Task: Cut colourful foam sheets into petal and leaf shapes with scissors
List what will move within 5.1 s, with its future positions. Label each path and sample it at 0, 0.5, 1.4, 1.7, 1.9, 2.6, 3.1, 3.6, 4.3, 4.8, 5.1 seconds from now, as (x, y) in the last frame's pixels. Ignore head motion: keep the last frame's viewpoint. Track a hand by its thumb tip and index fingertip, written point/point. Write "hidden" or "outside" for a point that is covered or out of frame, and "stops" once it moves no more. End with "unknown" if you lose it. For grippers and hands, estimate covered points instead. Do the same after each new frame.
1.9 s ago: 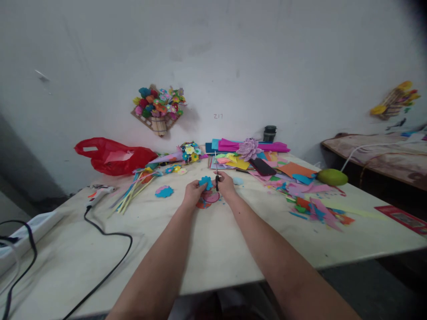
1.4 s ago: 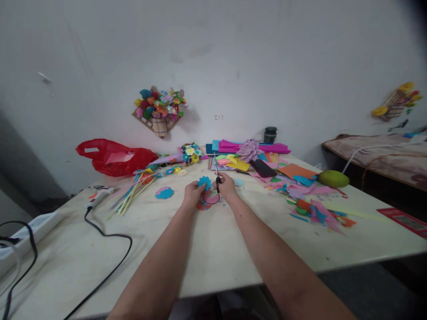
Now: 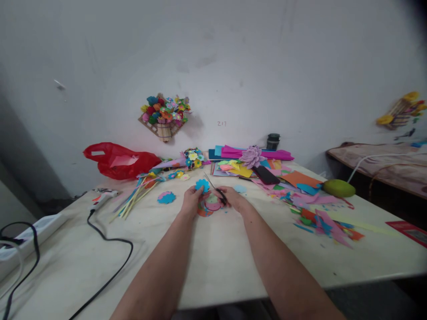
blue flower-shaped foam cutout: (202, 185) (202, 185) (201, 187) (203, 188) (204, 189) (208, 191) (209, 191) (207, 189) (203, 187) stops
right hand: (212, 193)/(213, 195) (212, 196)/(215, 199) (213, 194)/(216, 201) (212, 194)/(214, 199) (212, 194)/(214, 194) (217, 193)/(217, 186) (217, 192)/(218, 185) (216, 194)/(216, 187) (213, 191)/(217, 197) (214, 195)/(218, 200) (214, 196)/(218, 202)

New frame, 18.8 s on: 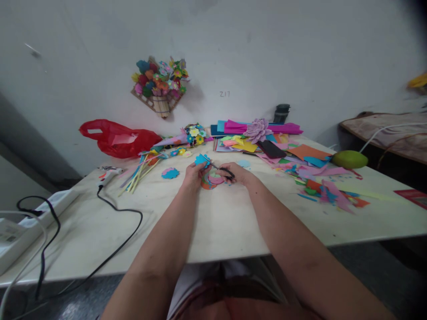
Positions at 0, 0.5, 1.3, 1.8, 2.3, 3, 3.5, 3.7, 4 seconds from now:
blue flower-shaped foam cutout: (203, 160) (203, 161) (206, 162) (206, 161) (211, 166) (211, 164) (206, 161) stops
black-handled scissors: (220, 169) (220, 169) (219, 167) (219, 164) (225, 159) (224, 158) (220, 163) stops
left hand: (207, 163)/(206, 160) (206, 162)/(206, 160) (209, 163)/(208, 162) (209, 162)/(208, 162) (215, 167)/(214, 167) (215, 166)/(212, 166) (210, 163)/(208, 161) (208, 162)/(207, 160) (207, 163)/(205, 160)
right hand: (215, 172)/(220, 176) (215, 173)/(221, 175) (214, 171)/(219, 173) (214, 168)/(218, 171) (219, 163)/(220, 160) (219, 166)/(220, 159) (215, 170)/(216, 169) (214, 169)/(219, 174) (215, 168)/(218, 174)

